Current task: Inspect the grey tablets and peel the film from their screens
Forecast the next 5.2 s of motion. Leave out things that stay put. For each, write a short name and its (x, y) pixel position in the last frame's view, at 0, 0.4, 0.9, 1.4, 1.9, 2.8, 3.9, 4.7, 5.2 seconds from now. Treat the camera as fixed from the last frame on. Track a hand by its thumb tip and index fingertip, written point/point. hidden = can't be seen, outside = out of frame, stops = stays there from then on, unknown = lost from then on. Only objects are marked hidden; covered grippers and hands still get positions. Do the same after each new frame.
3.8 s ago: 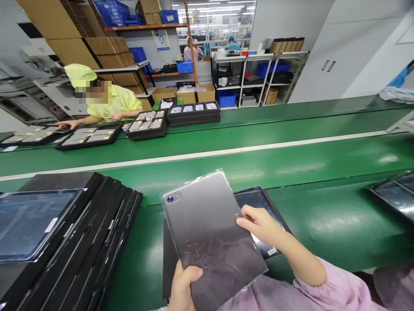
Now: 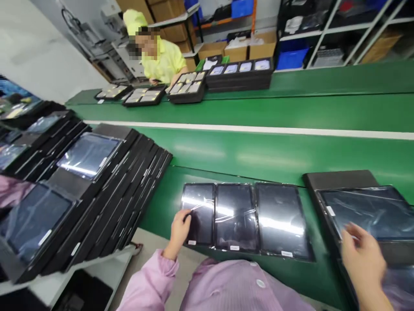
clear screen film: (198, 214) (203, 216) (202, 213) (181, 198) (166, 232) (198, 213) (199, 207) stops
clear screen film: (236, 217) (236, 217) (236, 217) (236, 217) (236, 217) (236, 217) (223, 247) (232, 179) (235, 213)
left hand: (190, 216)/(195, 212) (183, 251)/(187, 242) (184, 232)/(185, 237) (159, 206)/(160, 211) (182, 251)/(189, 246) (211, 190)/(208, 180) (219, 225)/(222, 223) (212, 200)/(221, 191) (218, 204)/(224, 207)

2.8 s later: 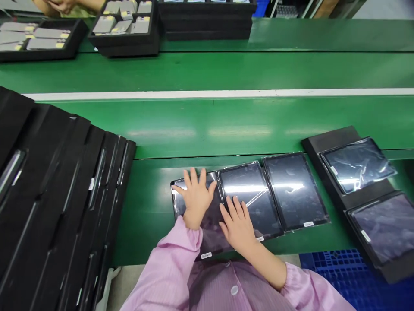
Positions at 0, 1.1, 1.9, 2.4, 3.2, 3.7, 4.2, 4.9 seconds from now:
clear screen film: (250, 201) (256, 250) (234, 161) (247, 201) (247, 197) stops
clear screen film: (295, 191) (295, 191) (295, 191) (295, 191) (295, 191) (292, 181) (270, 167) (297, 185)
left hand: (210, 181)/(201, 170) (237, 223)/(237, 219) (214, 194)/(223, 179) (225, 197)/(231, 197) (255, 190)/(243, 177) (289, 208)/(286, 215) (254, 184)/(257, 192) (287, 222)/(288, 223)
right hand: (219, 221)/(218, 206) (287, 250)/(284, 259) (253, 167)/(254, 173) (288, 232)/(273, 235) (305, 154)/(298, 148) (331, 175)/(323, 167) (318, 173)/(309, 174) (317, 179)/(312, 178)

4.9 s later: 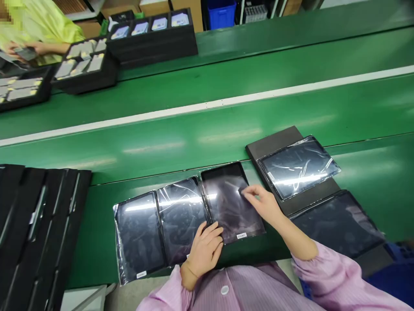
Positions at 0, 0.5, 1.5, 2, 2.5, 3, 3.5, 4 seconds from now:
grey tablet: (232, 202) (236, 212) (114, 244) (137, 246) (164, 249) (117, 278) (127, 281) (124, 293)
grey tablet: (184, 219) (184, 219) (123, 239) (145, 240) (172, 241) (143, 266) (157, 269) (158, 282)
grey tablet: (140, 236) (140, 236) (123, 243) (144, 245) (171, 247) (141, 280) (150, 284) (147, 300)
clear screen film: (232, 202) (237, 210) hidden hidden hidden hidden hidden hidden
left hand: (219, 242)/(224, 242) (222, 220)/(219, 201) (95, 244)/(89, 256) unknown
right hand: (246, 195)/(243, 195) (238, 185)/(242, 183) unknown

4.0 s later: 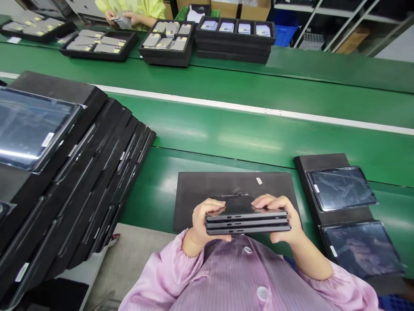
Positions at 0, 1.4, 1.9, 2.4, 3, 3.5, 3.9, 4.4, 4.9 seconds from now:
grey tablet: (246, 216) (232, 181) (288, 201) (271, 209) (263, 200) (262, 196) stops
grey tablet: (247, 224) (219, 188) (257, 199) (258, 211) (252, 207) stops
grey tablet: (248, 231) (220, 194) (253, 202) (253, 212) (248, 207) stops
right hand: (276, 244)/(271, 212) (245, 214)/(249, 191) (277, 228)/(294, 192) (257, 190)/(264, 176) (250, 165)/(244, 156) (249, 166)/(243, 159) (251, 171)/(243, 158) (250, 176)/(243, 157) (246, 168)/(243, 160)

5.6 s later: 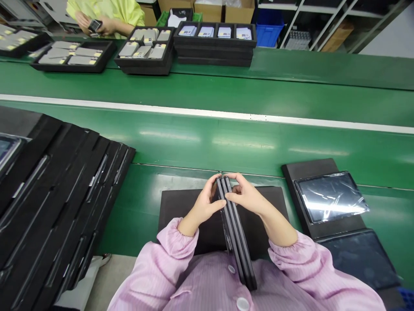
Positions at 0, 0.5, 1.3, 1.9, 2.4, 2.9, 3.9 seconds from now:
grey tablet: (240, 230) (241, 230) (260, 264) (252, 243) (245, 212) (241, 195) outside
grey tablet: (235, 231) (236, 231) (253, 265) (245, 243) (238, 212) (235, 194) outside
grey tablet: (231, 232) (231, 232) (246, 265) (239, 244) (232, 213) (229, 195) outside
left hand: (227, 202)/(221, 175) (228, 200)/(220, 172) (238, 236)/(244, 208) (230, 186)/(245, 194) (225, 156)/(236, 166) (224, 206)/(224, 178) unknown
right hand: (227, 198)/(225, 178) (227, 200)/(227, 174) (260, 235)/(249, 204) (245, 183)/(236, 168) (240, 160)/(234, 149) (251, 207)/(240, 175) unknown

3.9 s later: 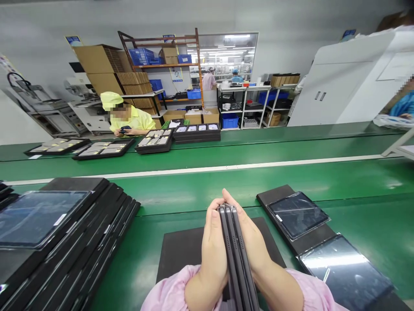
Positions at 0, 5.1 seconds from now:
grey tablet: (243, 255) (263, 249)
right hand: (236, 205)/(223, 196) (245, 252)/(245, 238)

